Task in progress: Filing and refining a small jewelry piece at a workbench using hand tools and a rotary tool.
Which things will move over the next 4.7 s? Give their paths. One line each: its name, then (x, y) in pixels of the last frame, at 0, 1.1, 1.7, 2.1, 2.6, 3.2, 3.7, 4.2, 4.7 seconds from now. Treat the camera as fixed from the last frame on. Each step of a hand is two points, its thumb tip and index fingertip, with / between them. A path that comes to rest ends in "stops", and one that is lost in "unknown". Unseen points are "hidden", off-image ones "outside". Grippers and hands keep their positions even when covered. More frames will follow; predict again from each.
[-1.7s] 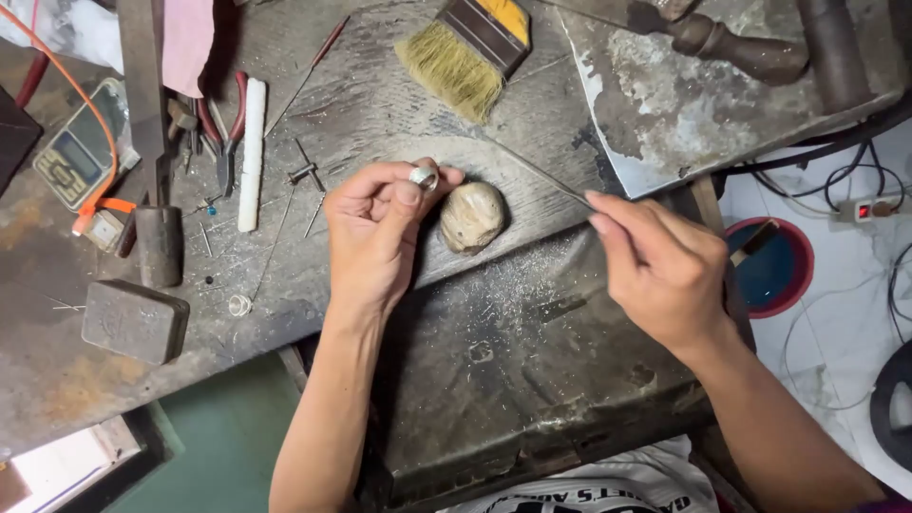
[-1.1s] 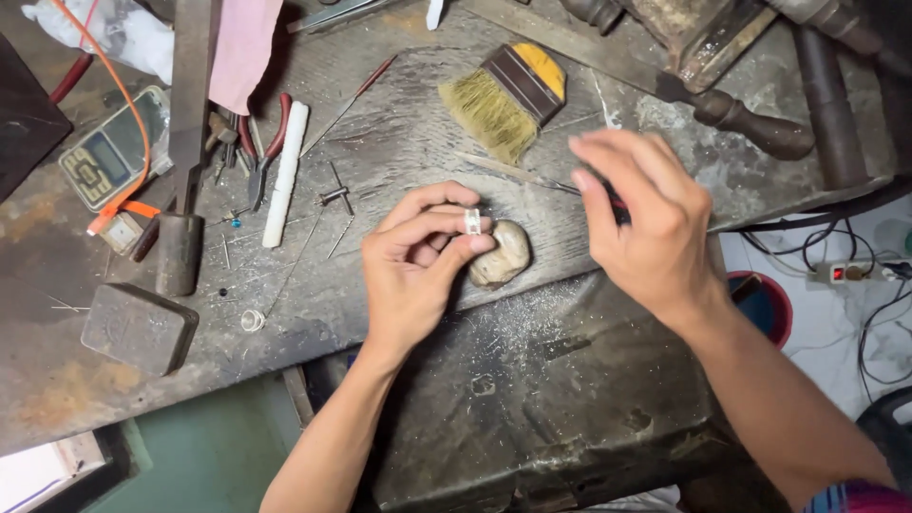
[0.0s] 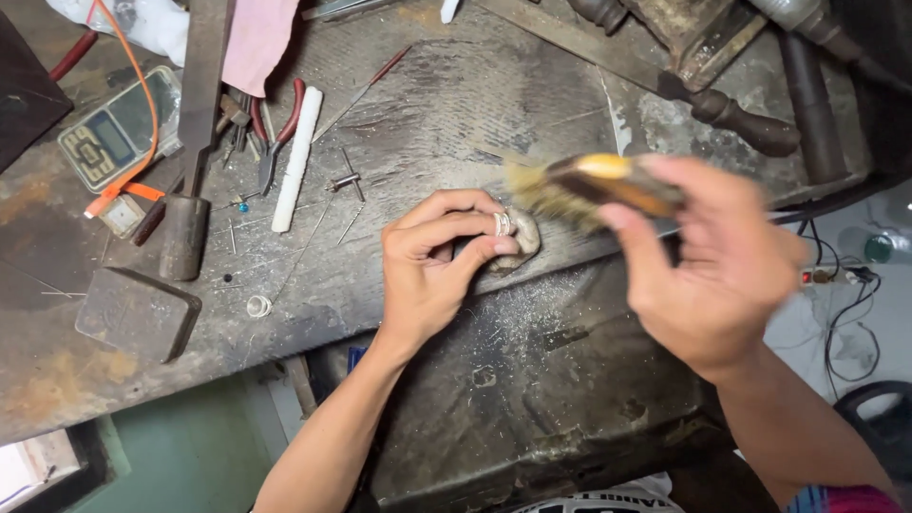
silver ring: (503, 224) (498, 218) (494, 217) (492, 208) (493, 207) (529, 240) (525, 240) (531, 236) (528, 227)
flat needle file with red handle: (506, 157) (506, 157) (543, 157) (544, 158) (547, 157) (571, 264) (554, 272) (549, 242) (577, 251)
wide yellow paintbrush: (591, 190) (569, 76) stops
left hand: (510, 236)/(509, 230) (504, 236)/(474, 215) (498, 229)/(475, 189) (504, 232)/(474, 189) (501, 224)/(487, 198) (531, 247)/(521, 232) (530, 244)/(517, 227) (532, 239)/(521, 225) (526, 235)/(525, 221)
right hand: (612, 200)/(653, 164) (578, 151)/(584, 129) (551, 167)/(557, 151) (552, 166)/(557, 154) (556, 163)/(564, 163) (582, 293)/(591, 260) (560, 301)/(563, 274) (556, 278)/(558, 247) (581, 285)/(586, 251)

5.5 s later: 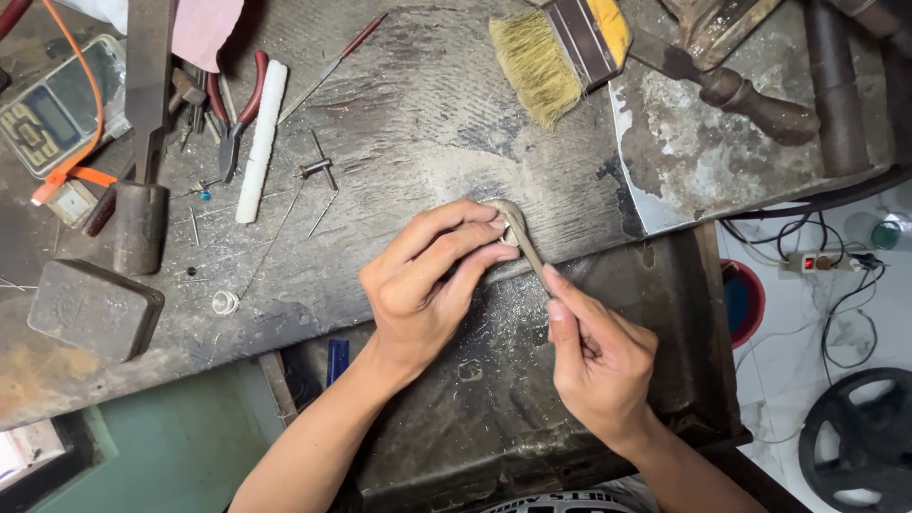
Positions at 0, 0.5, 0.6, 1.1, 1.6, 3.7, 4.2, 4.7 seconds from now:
silver ring: (507, 234) (508, 235) (510, 234) (492, 228) (488, 232) (474, 240) (483, 211) (514, 194)
flat needle file with red handle: (544, 281) (540, 275) (535, 264) (542, 193) (499, 151) stops
wide yellow paintbrush: (560, 53) (560, 53) (560, 53) (560, 53) (566, 49) (582, 84) stops
left hand: (504, 242)/(504, 236) (508, 243)/(500, 235) (506, 245)/(502, 236) (496, 238)/(474, 214) (490, 239)/(479, 220) (500, 252)/(448, 228) (479, 211)/(475, 205) (472, 197)/(480, 197)
right hand: (552, 305)/(553, 273) (546, 304)/(547, 271) (545, 292)/(543, 261) (570, 184)/(563, 180) (570, 85)/(644, 18) unknown

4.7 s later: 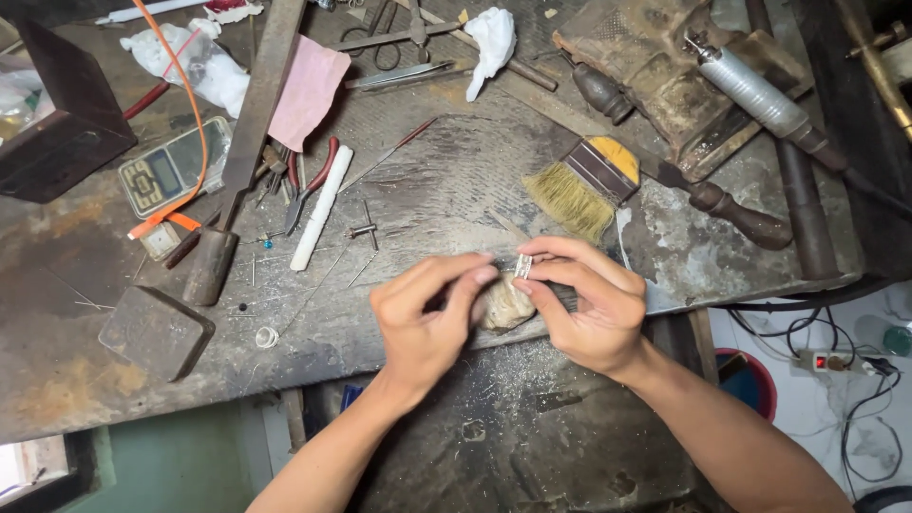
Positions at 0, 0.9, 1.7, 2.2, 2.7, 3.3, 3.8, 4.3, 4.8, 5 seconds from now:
left hand: (488, 265)/(495, 266) (507, 268)/(508, 260) (504, 273)/(502, 264) (501, 271)/(497, 261) (500, 269)/(496, 260) (509, 277)/(510, 256) (505, 274)/(503, 249) (506, 274)/(505, 253) (497, 271)/(496, 258) (498, 271)/(497, 259)
right hand: (516, 271)/(525, 276) (521, 273)/(522, 260) (522, 268)/(527, 260) (520, 270)/(526, 263) (517, 271)/(525, 265) (517, 274)/(523, 273) (517, 274)/(522, 274) (518, 272)/(521, 271) (517, 271)/(525, 257) (517, 272)/(526, 255)

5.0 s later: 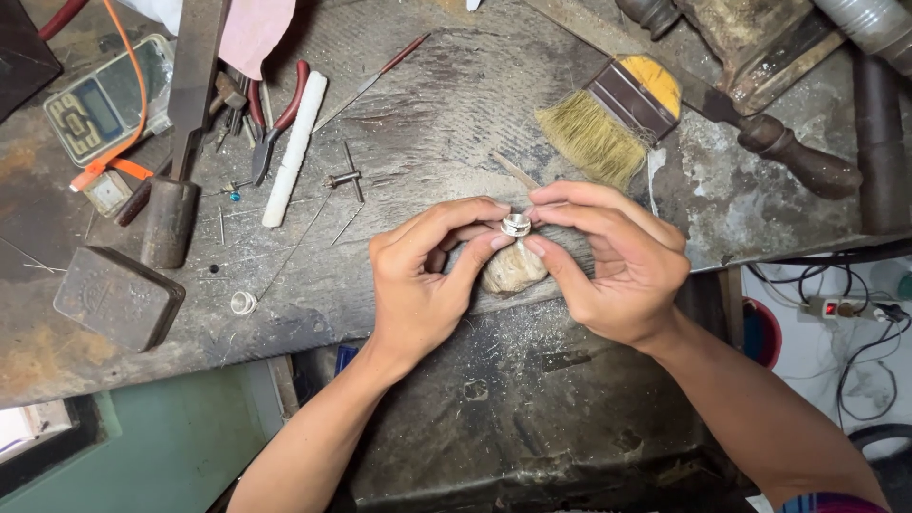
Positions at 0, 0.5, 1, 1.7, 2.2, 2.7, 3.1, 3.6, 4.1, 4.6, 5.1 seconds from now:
silver ring: (516, 224) (494, 212) hidden hidden (493, 224) (490, 224) (480, 227) (482, 221) (483, 219) (491, 218) (494, 216)
small blue gemstone: (235, 197) (235, 197) (235, 197) hidden hidden (507, 229) (490, 229) (491, 224) stops
left hand: (505, 229)/(505, 214) (497, 225)/(484, 219) (458, 227)/(459, 200) (482, 227)/(466, 234) (501, 236)/(491, 214) (488, 218)/(479, 217) (476, 220)/(471, 219) (480, 221)/(474, 213) (481, 223)/(471, 209) (495, 232)/(482, 206) (499, 233)/(483, 190)
right hand: (529, 230)/(540, 210) (530, 222)/(559, 221) (256, 224)/(248, 236) (249, 186)/(236, 187) (504, 236)/(514, 223) (491, 243)/(507, 219) (475, 242)/(492, 216) (474, 238)/(493, 212) (472, 238)/(491, 209) (486, 258)/(509, 190) (486, 264)/(503, 191)

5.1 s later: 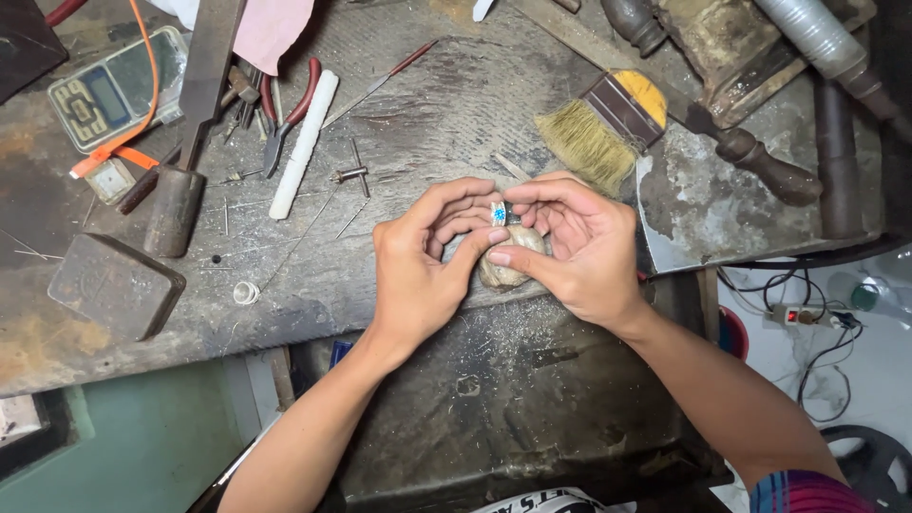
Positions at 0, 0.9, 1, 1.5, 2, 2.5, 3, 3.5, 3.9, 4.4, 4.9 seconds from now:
silver ring: (499, 214) (502, 216) (501, 214) (504, 217) (501, 223) (414, 201) (414, 201) (400, 192) (394, 190) (387, 144) (396, 143)
small blue gemstone: (499, 215) (501, 218) (500, 218) (503, 222) hidden hidden hidden hidden hidden hidden (396, 137)
left hand: (504, 229)/(491, 188) (504, 230)/(487, 179) (504, 230)/(488, 179) (501, 230)/(489, 181) (509, 234)/(493, 187) (418, 221)/(421, 197) (483, 414)/(515, 390) (469, 403)/(516, 384) (459, 397)/(501, 376) (452, 390)/(496, 371) (521, 426)/(539, 407)
right hand: (490, 258)/(509, 190) (494, 251)/(508, 197) (494, 246)/(507, 199) (493, 246)/(507, 195) (522, 222)/(525, 207) (526, 211)/(526, 195) (478, 214)/(471, 201) (403, 187)/(411, 193) (396, 189)/(411, 194) (389, 143)/(405, 147) (448, 387)/(449, 361)

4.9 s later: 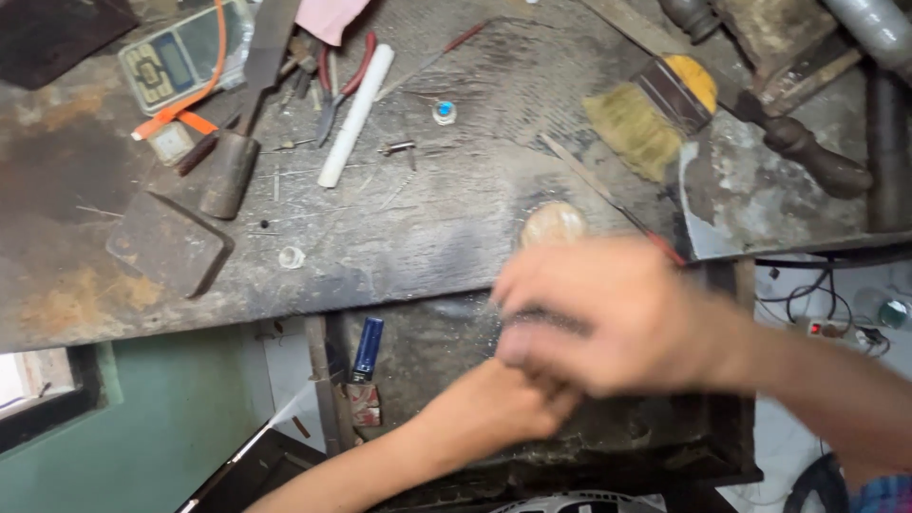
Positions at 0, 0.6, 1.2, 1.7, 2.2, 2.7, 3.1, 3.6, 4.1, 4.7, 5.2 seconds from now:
flat needle file with red handle: (610, 197) (610, 197) (610, 197) (607, 204) (533, 131) (547, 133) (557, 134) stops
silver rotary tool handpiece: (876, 26) (876, 26) (836, 101) (615, 325) (593, 312) (586, 308) (582, 314) (601, 307) (683, 295) (643, 281) (592, 253)
T-shaped metal chuck key: (400, 147) (400, 147) (400, 147) (400, 147) (400, 147) (416, 148) (430, 148) (450, 150) (678, 326) (599, 295) (588, 263)
left hand: (548, 409)/(567, 390) (523, 374)/(525, 344) (589, 385)/(593, 337) (560, 334)/(541, 339) (539, 320)/(525, 332) (545, 332)/(519, 315) (546, 330)/(531, 324) (550, 319)/(552, 292) (613, 306)/(611, 289) (570, 291)/(565, 303) (550, 262)/(551, 262)
right hand: (504, 336)/(500, 317) (678, 268)/(673, 231) (839, 163)/(883, 128) (654, 259)/(654, 223) (537, 157)/(544, 139) (376, 134)/(379, 112) (426, 164)/(404, 106) (462, 170)/(482, 181) (682, 332)/(694, 321) (596, 312)/(600, 301) (553, 323)/(575, 249)

